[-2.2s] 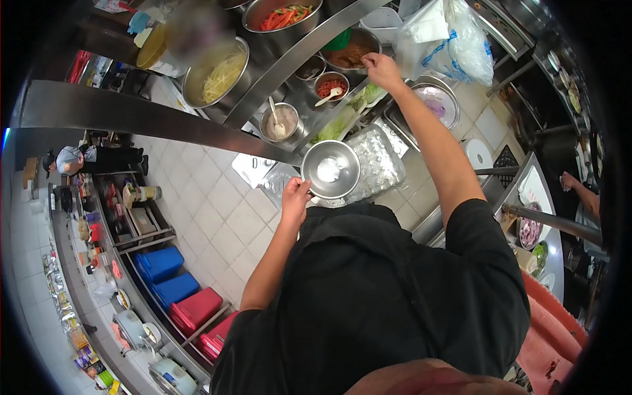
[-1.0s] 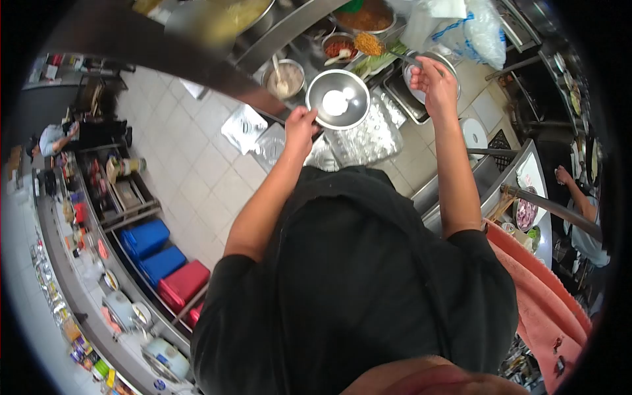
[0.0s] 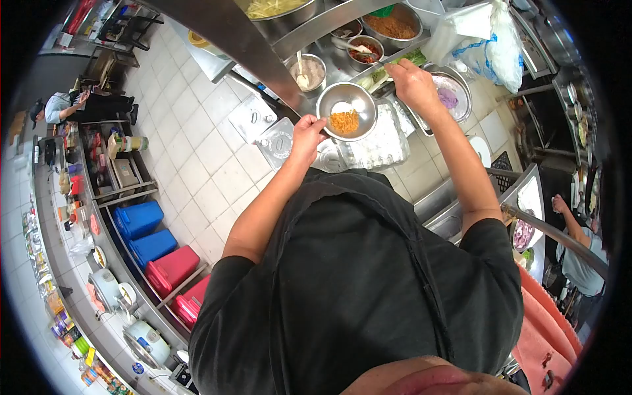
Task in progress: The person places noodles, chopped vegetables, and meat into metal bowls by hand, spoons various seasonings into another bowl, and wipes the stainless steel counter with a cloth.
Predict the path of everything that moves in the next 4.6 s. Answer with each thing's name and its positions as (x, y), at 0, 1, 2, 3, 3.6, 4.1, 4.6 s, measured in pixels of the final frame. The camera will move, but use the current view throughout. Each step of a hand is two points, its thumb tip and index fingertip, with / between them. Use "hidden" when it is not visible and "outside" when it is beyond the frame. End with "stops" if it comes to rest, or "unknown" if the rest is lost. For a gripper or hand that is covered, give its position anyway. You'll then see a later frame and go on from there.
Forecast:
large metal serving spoon: (365, 52) (373, 57) (382, 56) (329, 63) (334, 63) (361, 94) (363, 86)
right hand: (398, 74)/(391, 67) (401, 63)/(396, 61) (419, 69)/(414, 67) (345, 68)/(340, 63) (363, 62)/(358, 62) (400, 115)/(397, 109) (399, 106)/(396, 101)

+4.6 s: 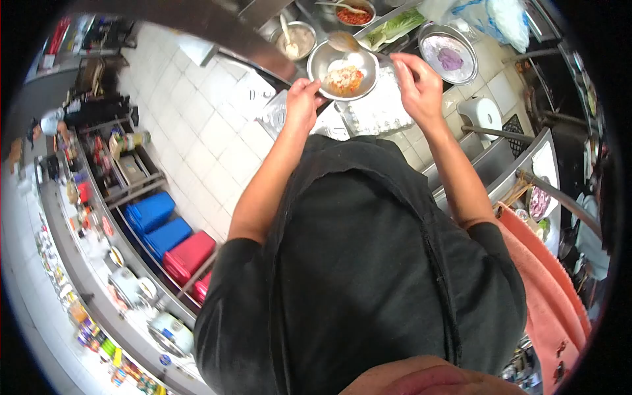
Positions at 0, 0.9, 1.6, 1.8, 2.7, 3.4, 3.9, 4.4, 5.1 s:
small steel mixing bowl: (343, 70) (345, 85) (324, 101) (313, 109) (336, 94) (352, 78) (350, 75) (352, 70) (362, 69)
large metal serving spoon: (355, 46) outside hidden hidden outside hidden hidden hidden hidden
small metal spoon: hidden hidden hidden hidden hidden (361, 66) (366, 60) (374, 56) (386, 51)
left hand: (318, 81)/(314, 84) (312, 100)/(308, 104) (309, 110)/(306, 115) (304, 117)/(301, 123) (317, 104)/(311, 109) (328, 87)/(323, 91) (325, 85)/(320, 90) stops
right hand: (398, 64)/(394, 58) outside outside outside outside (380, 63)/(370, 60) (386, 56)/(386, 53) (391, 54)/(389, 54) (397, 56)/(396, 56)

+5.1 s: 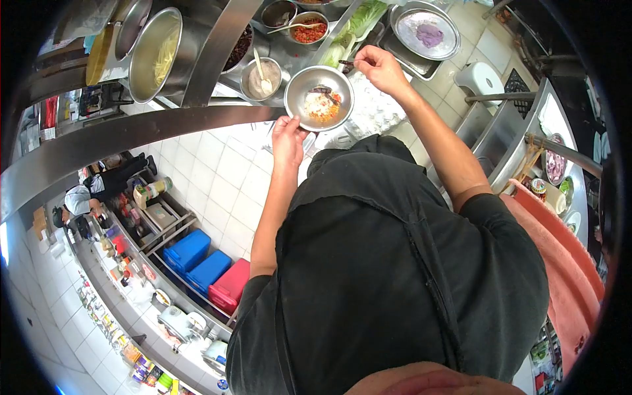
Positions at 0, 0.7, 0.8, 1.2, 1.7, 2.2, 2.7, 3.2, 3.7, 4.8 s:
small steel mixing bowl: (319, 98) (320, 103) (321, 105) (360, 139) (469, 302) (489, 333) (520, 316) (539, 311) stops
left hand: (295, 116)/(292, 121) (298, 121)/(292, 125) (299, 122)/(293, 126) (325, 133)/(328, 134) (356, 181)/(355, 181) (346, 196)/(345, 195) (403, 231)/(400, 231) (385, 235)/(381, 232) (400, 244)/(397, 243) (443, 273)/(440, 271)
right hand: (358, 63)/(358, 64) (289, 46)/(287, 41) (330, 66)/(333, 62) (389, 153)/(394, 160) (453, 329)/(453, 327) (481, 342)/(481, 341) (510, 326)/(510, 324) (504, 310)/(511, 311) (505, 309)/(512, 308) (507, 319)/(512, 317)

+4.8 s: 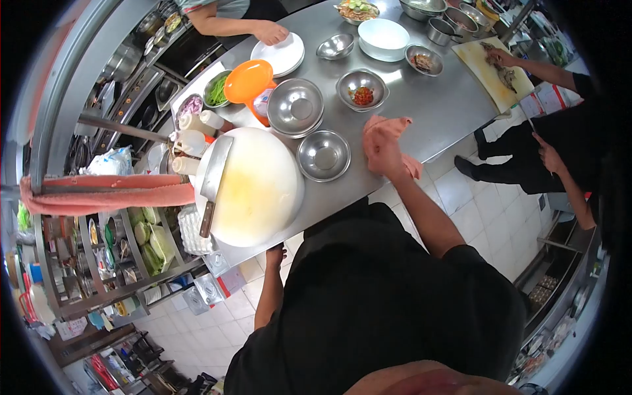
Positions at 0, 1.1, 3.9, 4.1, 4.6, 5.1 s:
white square dish: hidden hidden hidden (440, 15) (430, 98) (429, 81)
left hand: (283, 242)/(283, 243) (294, 277)/(295, 279) unknown
right hand: (370, 143)/(373, 132) (346, 76)/(348, 69) unknown

